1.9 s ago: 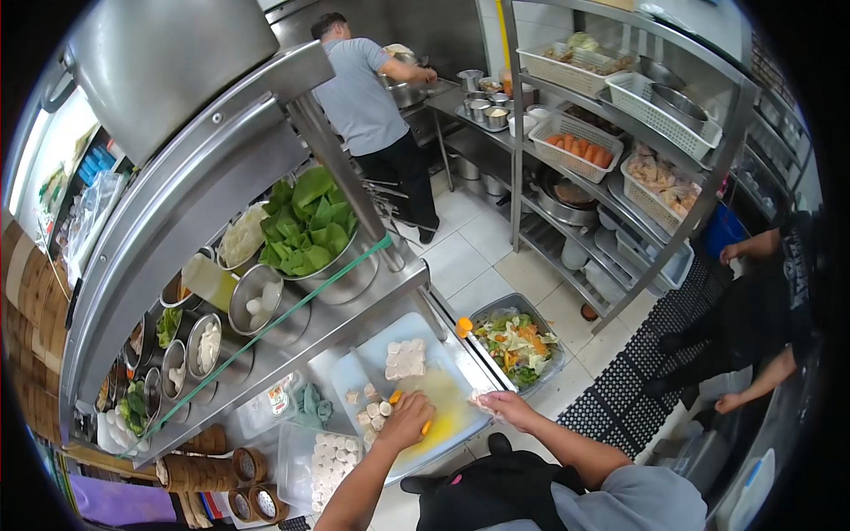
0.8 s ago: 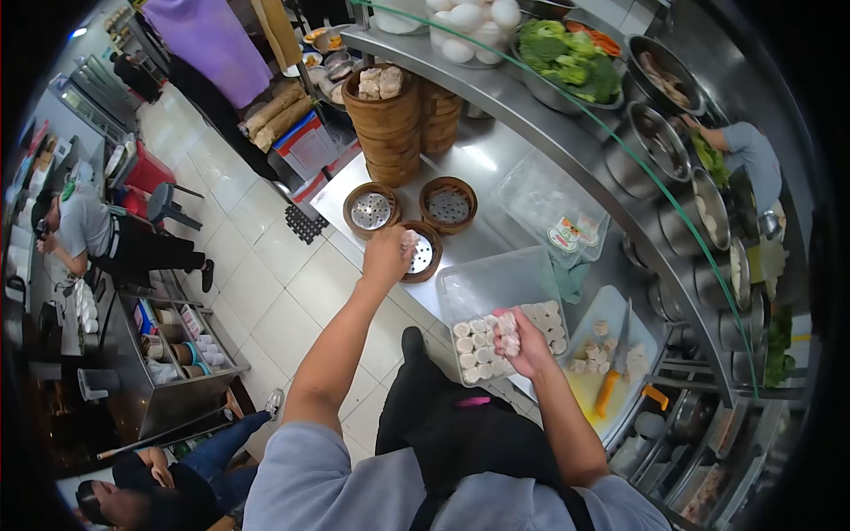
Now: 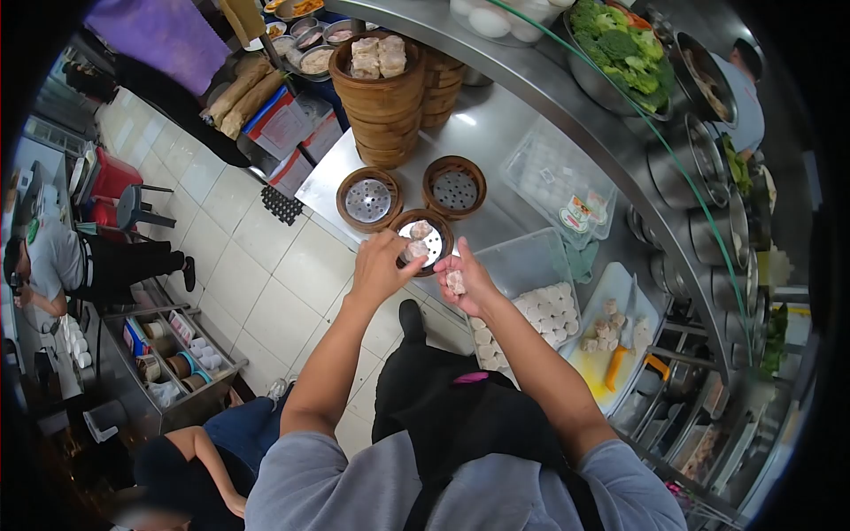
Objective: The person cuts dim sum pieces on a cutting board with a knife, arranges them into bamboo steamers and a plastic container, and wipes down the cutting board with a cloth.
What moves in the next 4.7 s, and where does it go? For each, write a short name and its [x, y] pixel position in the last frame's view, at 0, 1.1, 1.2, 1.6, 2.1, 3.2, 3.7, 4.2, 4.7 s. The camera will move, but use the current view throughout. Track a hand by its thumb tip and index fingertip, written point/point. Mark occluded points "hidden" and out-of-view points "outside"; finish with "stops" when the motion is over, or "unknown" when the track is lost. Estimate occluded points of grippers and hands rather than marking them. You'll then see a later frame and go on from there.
pale pink dumpling: [456, 281] [436, 234] [437, 235] [437, 241] hidden [436, 237] stops
pale pink dumpling: hidden hidden hidden [542, 270] [423, 255] stops
pale pink dumpling: hidden hidden hidden hidden hidden [604, 324] [464, 178] hidden hidden
pale pink dumpling: hidden hidden hidden hidden hidden hidden [617, 293] [473, 184] hidden
left hand: [421, 263]/[409, 243] [444, 245]/[452, 220] [441, 249]/[451, 224] [439, 253]/[448, 229] [401, 250]/[404, 230] [597, 330]/[605, 318] [460, 189]/[459, 166] [457, 183]/[465, 169] [455, 177]/[466, 162]
right hand: [464, 239]/[440, 269] [606, 308]/[614, 300] [606, 306]/[613, 296] [542, 280]/[552, 265] [424, 271]/[428, 253] [620, 325]/[627, 316] [614, 295]/[624, 284] [472, 194]/[478, 174] [470, 170]/[456, 173]

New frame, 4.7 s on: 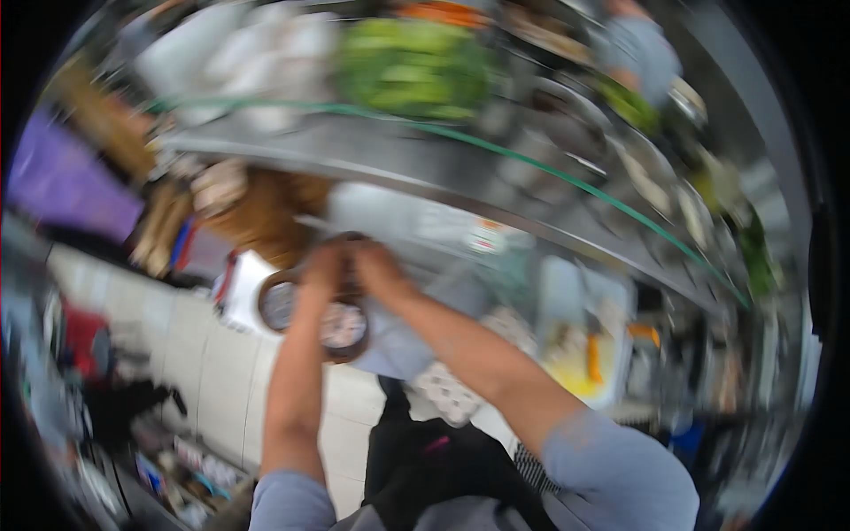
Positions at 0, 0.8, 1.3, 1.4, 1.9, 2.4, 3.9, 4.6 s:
pale pink dumpling: hidden [548, 345] [345, 266] [344, 268] [338, 263] stops
pale pink dumpling: hidden hidden [591, 362] [568, 351] [363, 311] hidden [349, 277] [349, 277]
pale pink dumpling: hidden hidden hidden hidden hidden hidden [475, 341] [235, 321]
left hand: [346, 257]/[352, 238] [555, 354]/[555, 338] [356, 273]/[337, 258] [352, 269]/[333, 251] [368, 321]/[368, 292] [350, 287]/[345, 274] [278, 304]/[266, 283] [272, 323]/[258, 310]
right hand: [353, 247]/[345, 253] [578, 359]/[584, 339] [588, 365]/[587, 361] [572, 359]/[563, 354] [374, 304]/[364, 317] [380, 292]/[381, 280] [490, 333]/[484, 316] [330, 334]/[323, 343]

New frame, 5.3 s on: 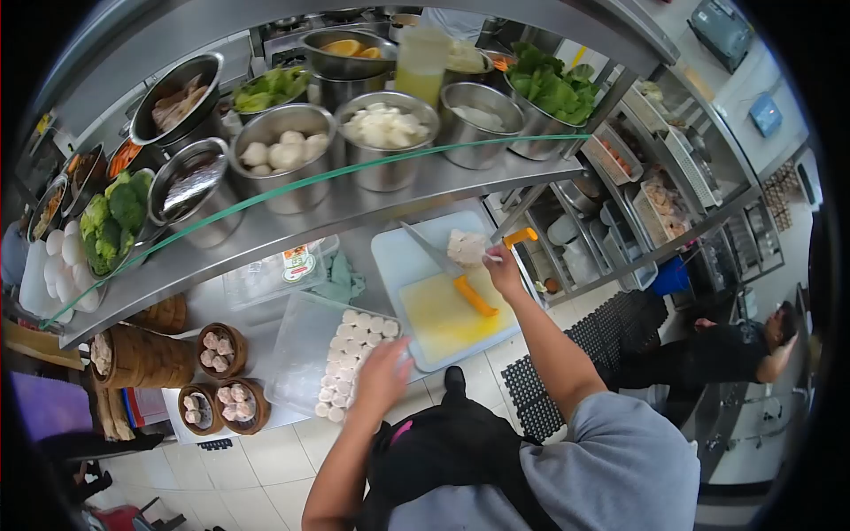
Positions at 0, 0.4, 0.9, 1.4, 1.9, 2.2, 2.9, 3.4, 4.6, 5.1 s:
orange-handled knife: [452, 271] [451, 275] [425, 256] [505, 294] [512, 290] [512, 289] [514, 288] [512, 287] [542, 288] [523, 277]
block of stuck-together dumplings: [467, 247] [462, 248] [471, 269] [476, 289] [476, 288] [477, 288] [477, 287] [477, 287] [483, 288] [486, 293]
left hand: [408, 362]/[407, 339] [492, 311]/[492, 302] [446, 228]/[441, 237] [533, 267]/[527, 291] [541, 256]/[536, 281] [540, 251]/[537, 277] [542, 253]/[541, 278] [540, 248]/[538, 273] [585, 250]/[579, 273] [562, 236]/[555, 263]
right hand: [481, 258]/[485, 251] [476, 274]/[465, 231] [482, 289]/[472, 247] [489, 308]/[479, 269] stops

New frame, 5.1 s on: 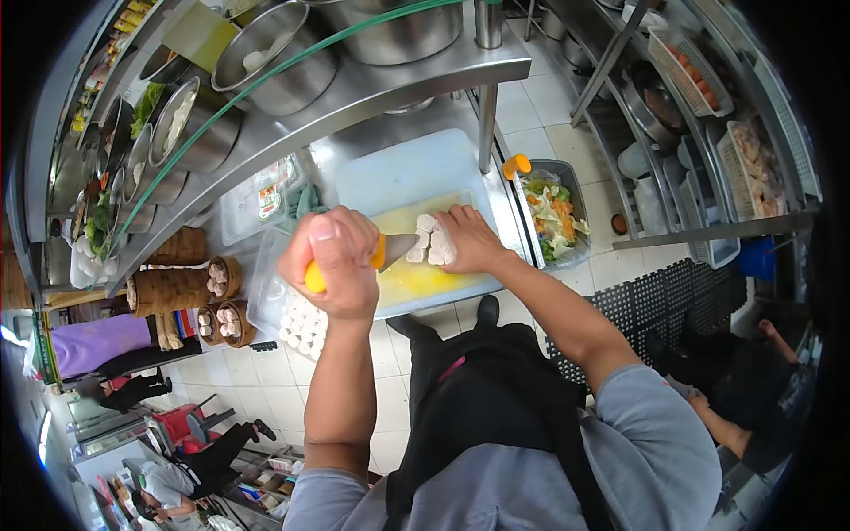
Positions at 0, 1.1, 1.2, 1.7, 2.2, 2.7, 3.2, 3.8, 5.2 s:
orange-handled knife: [381, 251] [310, 287] [314, 299] [342, 288] [355, 281] [335, 282] [333, 296] [353, 290] [349, 223]
block of stuck-together dumplings: [440, 240] [438, 173] [431, 175] [438, 178] stops
left hand: [315, 223]/[342, 259] [282, 255]/[308, 275] [293, 268]/[315, 281] [259, 297]/[290, 317] [284, 280]/[313, 301] [265, 282]/[292, 304] [267, 290]/[289, 314] [284, 292]/[311, 314] [395, 244]/[388, 243]
right hand: [447, 263]/[440, 214] [435, 198]/[435, 146] [437, 205]/[424, 154] [434, 259]/[423, 237] [433, 263]/[430, 247] [436, 255]/[432, 230] [420, 255]/[411, 240] [418, 272]/[411, 251] [435, 265]/[432, 245]

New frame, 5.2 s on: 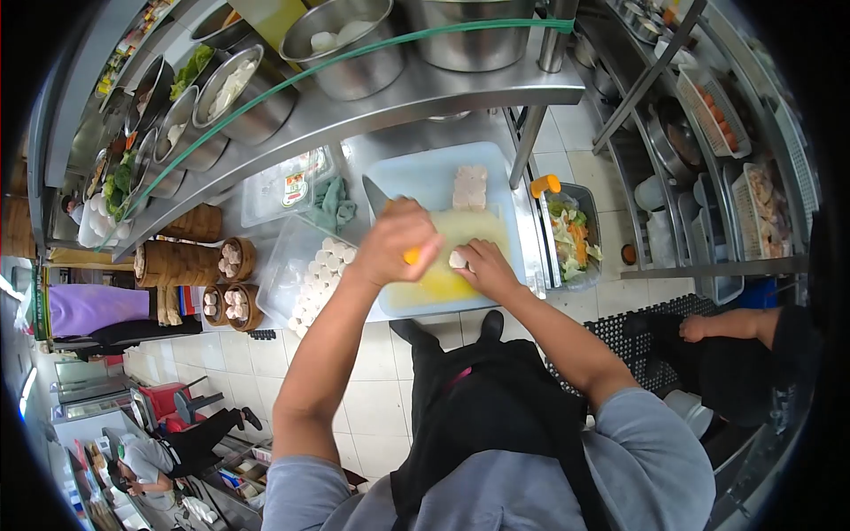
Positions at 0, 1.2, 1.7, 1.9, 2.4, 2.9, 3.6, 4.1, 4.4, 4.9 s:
orange-handled knife: [389, 218] [376, 232] stops
round bamboo steamer: [236, 258] [236, 258] [236, 258] [236, 258] [236, 258] [236, 258] [236, 258] [236, 258] [213, 251] [206, 308]
round bamboo steamer: [215, 304] [215, 304] [215, 304] [215, 304] [215, 304] [217, 305] [227, 307] [234, 307] [234, 307] [224, 311]
pale pink dumpling: hidden [226, 252] [226, 252] [226, 252] [226, 252] [226, 252] [226, 252] [226, 252] [207, 241] [208, 300]
pale pink dumpling: hidden [235, 258] [235, 258] [235, 258] [235, 258] [235, 258] [235, 258] [235, 258] [218, 246] [218, 306]
pale pink dumpling: hidden [224, 264] [224, 264] [224, 264] [224, 264] [224, 264] [224, 264] [224, 264] [206, 256] [207, 316]
pale pink dumpling: hidden [230, 270] [230, 270] [230, 270] [230, 270] [230, 270] [230, 270] [230, 270] [214, 261] [216, 322]
pale pink dumpling: hidden [211, 298] [211, 298] [211, 298] [212, 298] [212, 297] [221, 299] [229, 298] [229, 298] hidden
pale pink dumpling: hidden [211, 309] [211, 309] [211, 309] [211, 309] [212, 308] [221, 313] [228, 311] [228, 311] hidden
pale pink dumpling: hidden [214, 309] [199, 318] [182, 322] [199, 317] [214, 314] [223, 317] [233, 314] [233, 314] hidden
pale pink dumpling: [458, 259] [413, 247] [226, 297] [215, 313] [206, 303] [220, 301] [230, 302] [236, 299] [236, 299] hidden
pale pink dumpling: hidden [409, 269] [228, 307] [229, 318] hidden hidden [292, 273] stops
left hand: [436, 243]/[429, 241] [224, 305]/[219, 300] [210, 316]/[202, 320] [198, 322]/[189, 313] [206, 308]/[198, 300] [201, 306]/[203, 301] [207, 310]/[207, 310] [207, 270]/[216, 269] [200, 259]/[208, 252] [198, 318]/[204, 310]
right hand: [459, 271]/[460, 252] [385, 235]/[377, 235] [209, 294]/[212, 297] [210, 306]/[214, 308] [232, 278]/[239, 279] [250, 273]/[255, 270] [242, 254]/[251, 260] [240, 247]/[256, 246] [210, 239]/[230, 236] [218, 297]/[227, 290]

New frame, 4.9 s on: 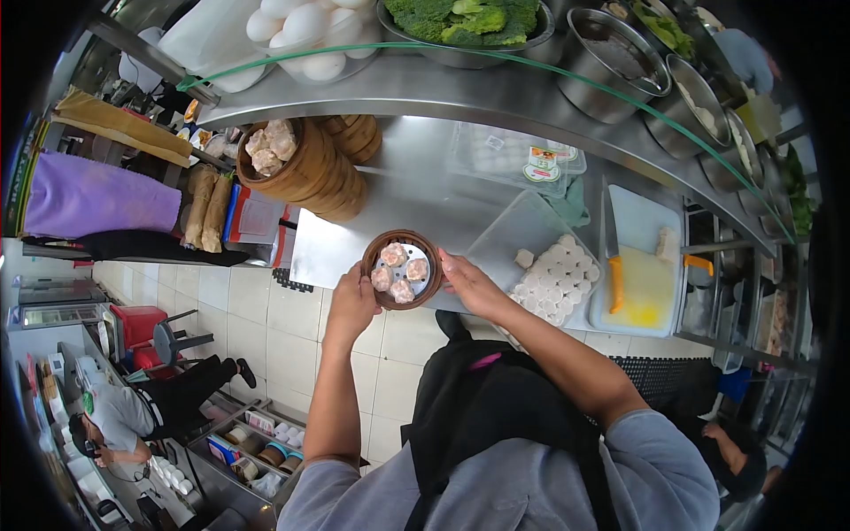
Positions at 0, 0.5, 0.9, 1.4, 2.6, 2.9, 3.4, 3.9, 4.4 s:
round bamboo steamer: [402, 280] [398, 255] [415, 166] [416, 149] stops
round bamboo steamer: [401, 268] [398, 245] [403, 150] [414, 136] stops
round bamboo steamer: [401, 275] [397, 250] [407, 158] [414, 143] stops
block of stuck-together dumplings: [668, 244] [668, 244] [668, 244] [662, 240] [535, 234] stops
clear plastic dumpling container: [534, 263] [534, 263] [534, 263] [534, 263] [534, 263] [534, 263] [534, 263] [528, 275] [517, 271]
clear plastic lid with label: [517, 154] [517, 154] [517, 154] [517, 154] [517, 154] [529, 152] [561, 276] [543, 276] [528, 270]
pale pink dumpling: [393, 254] [386, 233] hidden hidden hidden hidden hidden hidden hidden
pale pink dumpling: [417, 269] [410, 242] hidden hidden hidden hidden hidden hidden hidden
pale pink dumpling: [381, 277] [378, 257] hidden hidden hidden hidden hidden hidden hidden
pale pink dumpling: [401, 291] [400, 266] hidden hidden hidden hidden hidden hidden hidden
left hand: [364, 277]/[369, 264] [365, 264]/[382, 256] [374, 153]/[385, 150] [559, 236]/[545, 220] [457, 160]/[459, 163] [466, 170]/[465, 172] [526, 337]/[515, 324] [529, 353]/[517, 358] [485, 342]/[489, 341]
right hand: [447, 262]/[435, 250] [435, 238]/[433, 229] [536, 263]/[528, 250] [662, 250]/[683, 241] [631, 337]/[626, 332] [633, 337]/[626, 332] [627, 284]/[621, 280] [603, 266]/[596, 263] [590, 279]/[586, 279]

